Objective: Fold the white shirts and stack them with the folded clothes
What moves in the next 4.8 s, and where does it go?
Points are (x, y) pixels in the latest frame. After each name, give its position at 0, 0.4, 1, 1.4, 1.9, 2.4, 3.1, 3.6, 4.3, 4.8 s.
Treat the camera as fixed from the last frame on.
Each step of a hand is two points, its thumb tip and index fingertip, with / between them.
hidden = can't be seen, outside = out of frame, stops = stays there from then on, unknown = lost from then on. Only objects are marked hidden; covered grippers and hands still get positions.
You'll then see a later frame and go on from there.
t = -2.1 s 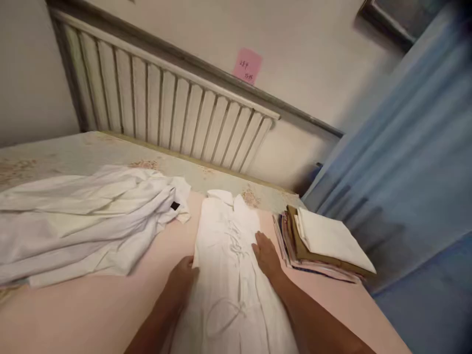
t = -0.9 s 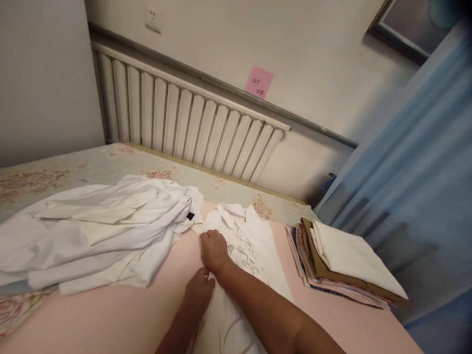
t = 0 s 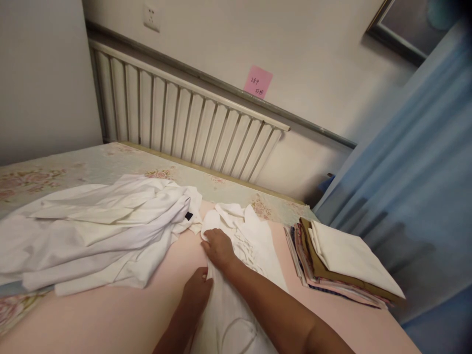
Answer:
white lace-up shirt: (247, 262) (233, 288) (238, 284) (237, 285) (234, 288) (237, 285) (239, 285) (235, 290) (251, 307) (261, 321)
left hand: (207, 280)/(211, 272) (207, 281)/(212, 273) (208, 283)/(213, 275) (208, 283)/(213, 275) (208, 283)/(213, 275) (208, 283)/(213, 274) (210, 284)/(213, 274) (209, 285)/(214, 274) (212, 289)/(215, 283) outside
right hand: (204, 242)/(205, 237) (220, 223)/(216, 222) (242, 216)/(239, 214) (242, 216)/(241, 215) (209, 228)/(213, 222) (240, 222)/(240, 218) (248, 231)/(249, 221) (223, 233)/(223, 222) (276, 264)/(274, 251) outside

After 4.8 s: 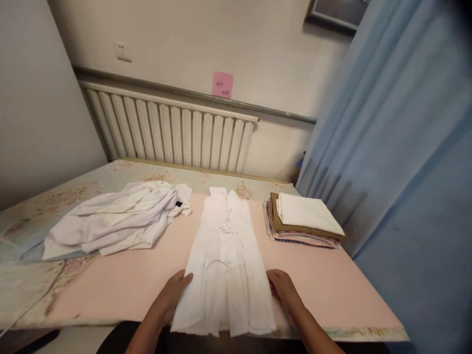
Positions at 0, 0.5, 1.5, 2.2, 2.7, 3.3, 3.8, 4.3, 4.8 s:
white lace-up shirt: (225, 258) (231, 266) (231, 262) (231, 263) (231, 264) stops
left hand: (196, 272)/(198, 275) (199, 310)/(198, 309) (217, 337)/(230, 315) (226, 321)/(228, 310) (216, 308)/(221, 308) (228, 335)/(228, 317) (190, 322)/(186, 330) (201, 330)/(195, 332) (198, 333)/(193, 333)
right hand: (266, 272)/(268, 282) (276, 302)/(276, 306) (255, 339)/(239, 321) (252, 331)/(241, 327) (244, 335)/(235, 333) (257, 345)/(246, 333) (282, 295)/(281, 296) (276, 313)/(274, 315) (282, 315)/(280, 317)

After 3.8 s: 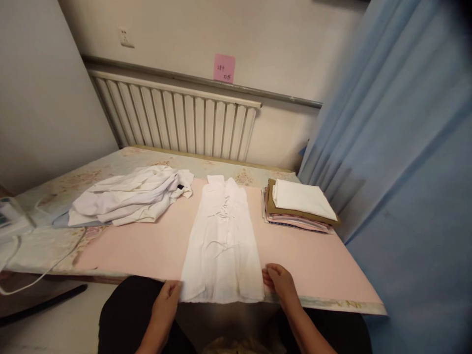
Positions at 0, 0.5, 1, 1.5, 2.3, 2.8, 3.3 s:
left hand: (184, 280)/(181, 286) (192, 286)/(189, 288) (190, 288)/(187, 289) (192, 291)/(186, 292) (186, 283)/(188, 282) (195, 273)/(197, 264) (224, 254)/(224, 253)
right hand: (266, 266)/(265, 267) (259, 280)/(258, 282) (264, 282)/(262, 284) (267, 282)/(266, 285) (265, 275)/(261, 273) (262, 259)/(257, 259) (240, 245)/(235, 241)

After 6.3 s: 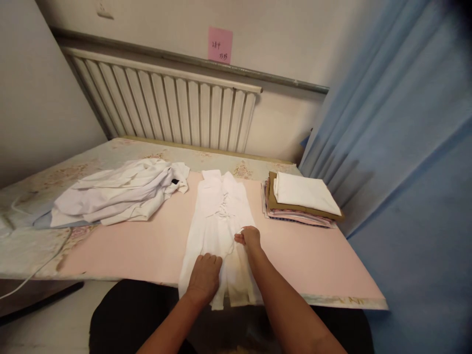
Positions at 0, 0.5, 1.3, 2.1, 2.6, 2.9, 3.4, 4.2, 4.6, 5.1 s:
white lace-up shirt: (221, 236) (220, 236) (225, 241) (225, 249) (225, 250) (227, 253) (226, 256) (230, 260) (229, 251) (224, 223)
left hand: (214, 268)/(218, 269) (213, 266)/(214, 269) (188, 285)/(182, 294) (192, 297)/(189, 299) (188, 301)/(183, 285) (187, 307)/(188, 303) (182, 325)/(192, 303) (181, 319)/(191, 311) (189, 290)/(194, 285) (195, 221)/(194, 227)
right hand: (238, 229)/(241, 227) (239, 229)/(241, 226) (271, 259)/(267, 256) (271, 285)/(267, 264) (270, 287)/(266, 285) (273, 290)/(271, 290) (278, 297)/(273, 290) (283, 303)/(279, 299) (285, 297)/(277, 287) (252, 216)/(251, 218)

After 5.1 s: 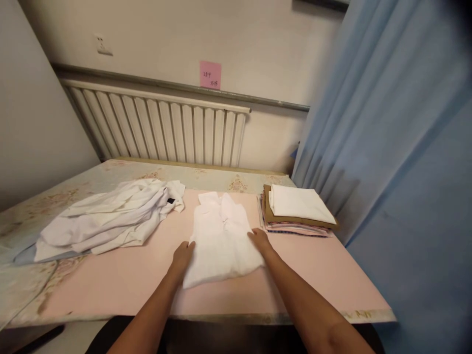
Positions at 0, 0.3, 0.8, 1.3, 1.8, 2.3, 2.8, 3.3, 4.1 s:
white lace-up shirt: (223, 241) (223, 242) (224, 245) (225, 247) (224, 245) (225, 244) (225, 246) (225, 246) (225, 253)
right hand: (251, 232)/(250, 234) (253, 241)/(251, 242) (268, 264)/(263, 253) (267, 265)/(263, 256) (267, 263)/(262, 252) (239, 270)/(234, 256) (250, 270)/(246, 253) (251, 279)/(248, 260) (264, 291)/(248, 278)

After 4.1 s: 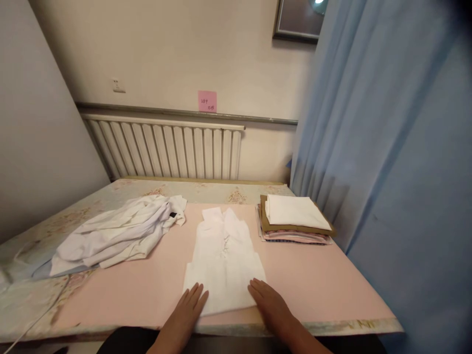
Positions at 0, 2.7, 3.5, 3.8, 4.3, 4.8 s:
left hand: (188, 308)/(209, 292) (231, 279)/(234, 273) (231, 286)/(231, 270) stops
right hand: (263, 301)/(247, 288) (236, 212)/(238, 214) (230, 227)/(229, 224) (221, 228)/(218, 221) (215, 249)/(211, 237) (214, 248)/(211, 237)

